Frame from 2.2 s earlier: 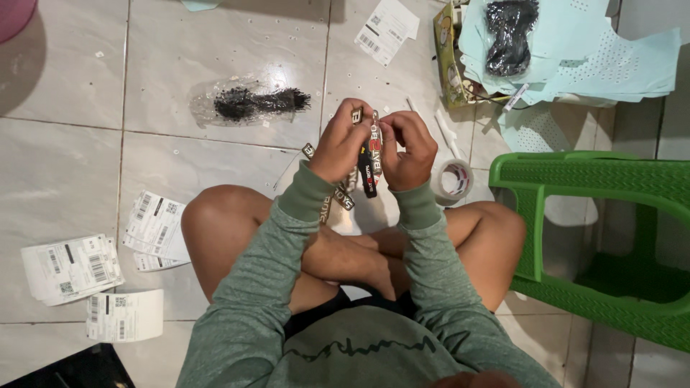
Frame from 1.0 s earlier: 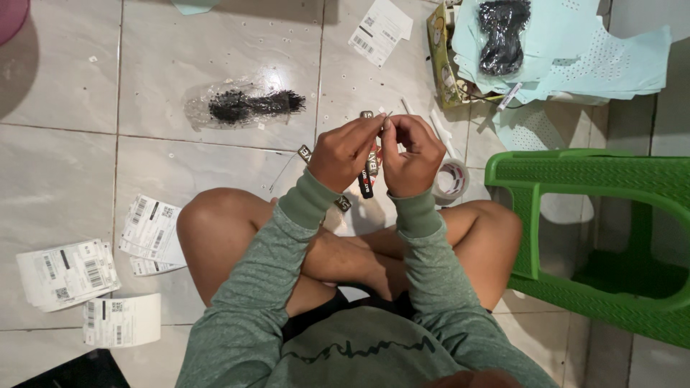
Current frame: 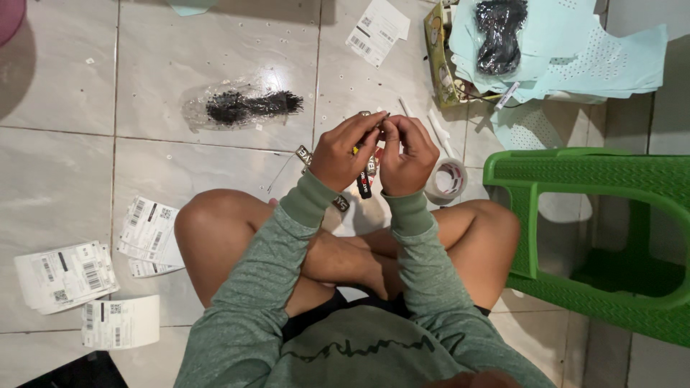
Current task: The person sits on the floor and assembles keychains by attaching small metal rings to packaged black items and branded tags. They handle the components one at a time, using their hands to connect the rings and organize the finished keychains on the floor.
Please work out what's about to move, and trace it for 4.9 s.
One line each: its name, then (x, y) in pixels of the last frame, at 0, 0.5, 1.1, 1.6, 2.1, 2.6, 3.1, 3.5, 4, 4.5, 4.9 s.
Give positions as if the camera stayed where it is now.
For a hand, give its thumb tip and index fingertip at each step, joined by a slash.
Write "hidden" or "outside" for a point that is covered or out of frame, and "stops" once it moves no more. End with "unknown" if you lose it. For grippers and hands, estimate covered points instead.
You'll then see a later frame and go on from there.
BAT BOYS branded tag: (364, 141) (369, 140) (365, 143) (363, 150) (363, 155) (369, 160) (367, 163) (372, 167) (339, 166) (286, 155) (248, 148)
left hand: (375, 133)/(383, 110) (375, 135)/(381, 111) (376, 136)/(383, 124) (370, 132)/(377, 122) (369, 139)/(374, 126) (373, 144)/(378, 133) (369, 144)/(373, 135) (373, 149)/(378, 139) (348, 125)/(345, 118) (270, 84)/(246, 86) (279, 94)/(250, 89)
right hand: (389, 122)/(389, 121) (386, 119)/(387, 120) (390, 127)/(385, 126) (385, 125)/(383, 124) (381, 131)/(380, 130) (383, 136)/(406, 120) (381, 139)/(380, 132) (384, 142)/(385, 132) (383, 126)/(382, 122) (336, 92)/(334, 87) (304, 98)/(305, 96)

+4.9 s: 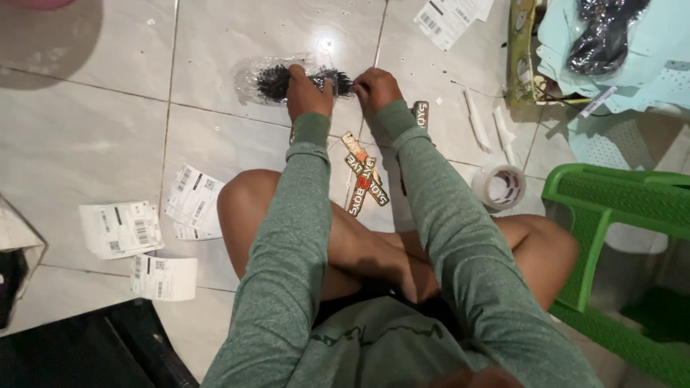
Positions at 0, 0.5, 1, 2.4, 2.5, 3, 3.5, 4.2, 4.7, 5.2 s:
BAT BOYS branded tag: (292, 134) (293, 135) (294, 136) (381, 80) (385, 82) (420, 115) (382, 75) (429, 118) (424, 120) (433, 118)
thin black loop fastener: hidden (354, 90) (362, 89) (467, 94) (466, 95) (447, 109) (479, 114) (458, 104) (451, 109) (445, 112)
left hand: (330, 81)/(301, 73) (336, 81)/(305, 73) (337, 83)/(305, 74) (383, 81)/(389, 83) (389, 85)/(390, 86) (442, 120)/(441, 108) (403, 75)/(400, 70) (438, 113)/(439, 107) (441, 113)/(436, 98) (439, 121)/(434, 105)
right hand: (355, 87)/(356, 85) (357, 93)/(359, 90) (365, 91)/(369, 87) (473, 93)/(475, 92) (473, 95)/(475, 92) (460, 105)/(453, 108) (500, 95)/(492, 97) (468, 102)/(467, 104) (467, 110)/(463, 108) (453, 114)/(453, 113)

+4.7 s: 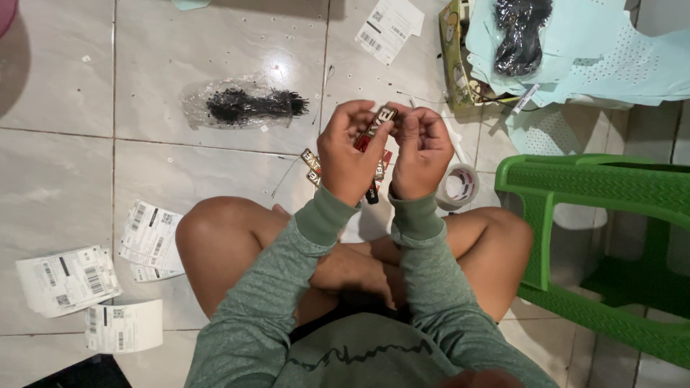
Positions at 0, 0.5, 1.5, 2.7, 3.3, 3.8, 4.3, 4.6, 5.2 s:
BAT BOYS branded tag: (373, 129) (381, 125) (384, 127) (368, 186) (343, 208) stops
BAT BOYS tag with black back: (371, 191) (371, 191) (371, 191) (371, 191) (381, 185) (367, 179) (287, 108) (274, 84) (299, 118)
thin black loop fastener: (397, 116) (391, 120) (391, 120) (347, 148) hidden hidden hidden hidden hidden
left hand: (385, 121)/(380, 108) (385, 128)/(379, 115) (385, 133)/(384, 120) (292, 143)/(292, 142) (343, 158)/(337, 141) (356, 134)/(357, 138) (289, 81)/(299, 89) (294, 79)/(292, 85) (340, 98)/(339, 102)
right hand: (411, 116)/(407, 114) (399, 120)/(399, 120) (396, 124)/(398, 122) (359, 159)/(361, 144) (365, 171)/(382, 164) (362, 152)/(364, 147) (328, 113)/(338, 109) (328, 113)/(336, 116) (334, 130)/(340, 130)

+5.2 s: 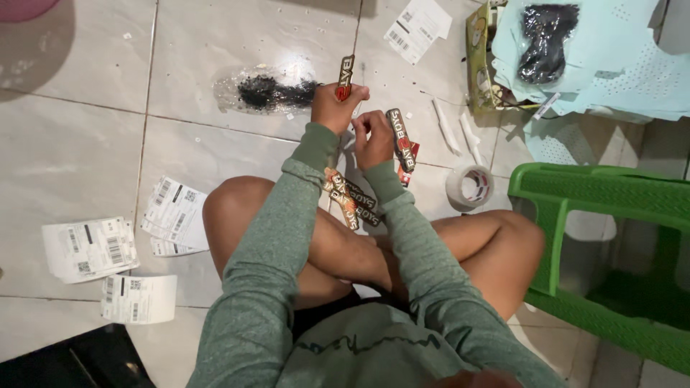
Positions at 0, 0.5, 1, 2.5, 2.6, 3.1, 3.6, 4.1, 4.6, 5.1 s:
BAT BOYS tag with black back: (344, 83) (361, 86) (360, 85) (386, 97) (386, 96) (391, 117) (399, 139) (401, 140) (401, 138) (391, 113)
thin black loop fastener: (355, 121) (384, 87) (387, 91) (392, 93) (393, 93) (394, 93) (396, 96) (397, 100) stops
left hand: (364, 89)/(362, 94) (381, 96)/(381, 96) (382, 93)/(381, 97) (383, 98)/(385, 85) (382, 96)/(381, 86) (384, 99)/(392, 83) (383, 104)/(395, 86) (386, 110)/(396, 93) (386, 115)/(393, 96) (385, 111)/(384, 99)
right hand: (355, 120)/(361, 121) (390, 82)/(389, 78) (395, 86)/(398, 92) (394, 96)/(393, 94) (393, 98)/(391, 96) (394, 98)/(391, 100) (399, 101)/(394, 102) (399, 105)/(395, 108) (399, 109)/(396, 110) (397, 112)/(394, 109)

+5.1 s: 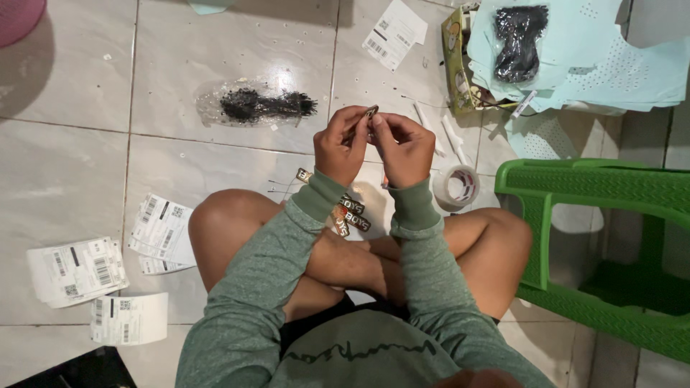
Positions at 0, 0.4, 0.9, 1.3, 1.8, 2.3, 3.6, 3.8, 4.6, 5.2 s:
BAT BOYS tag with black back: (371, 122) (371, 124) (376, 133) (373, 124) (373, 138) (373, 132) (363, 147) (362, 145) (364, 131) (369, 136)
left hand: (365, 120)/(363, 109) (364, 122)/(367, 112) (366, 125)/(369, 117) (365, 121)/(367, 111) (366, 123)/(362, 118) stops

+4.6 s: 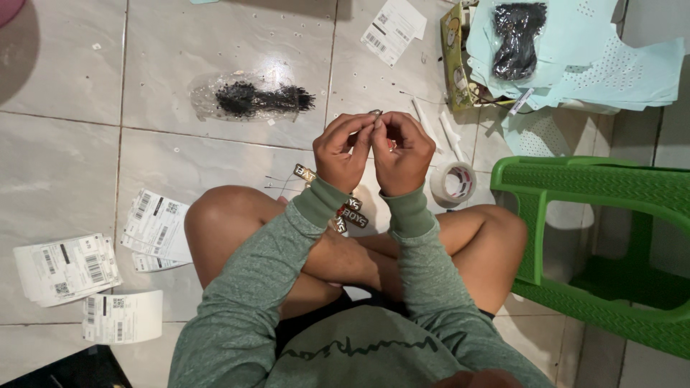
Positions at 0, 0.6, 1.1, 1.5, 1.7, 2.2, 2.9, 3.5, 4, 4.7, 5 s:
BAT BOYS tag with black back: (373, 127) (375, 132) (373, 145) (375, 148) (376, 146) (379, 124) (324, 182) (331, 191) stops
BAT BOYS branded tag: hidden hidden hidden hidden hidden hidden (387, 137) (396, 136) (380, 147) (259, 66) (261, 63)
left hand: (370, 126)/(373, 115) (369, 125)/(372, 114) (370, 124)/(375, 109) (371, 126)/(378, 112) (372, 121)/(378, 108) (369, 113)/(371, 111) (285, 146)/(283, 143) (325, 126)/(314, 113) (360, 140)/(364, 139) (281, 81)/(260, 71) (283, 83)/(261, 71)
right hand: (379, 121)/(382, 120) (381, 120)/(383, 115) (383, 118)/(385, 116) (383, 120)/(385, 113) (383, 122)/(386, 114) (377, 128)/(384, 110) (348, 178)/(351, 167) (395, 154)/(404, 156) (377, 134)/(379, 127) (315, 102)/(318, 95) (315, 101)/(314, 91)

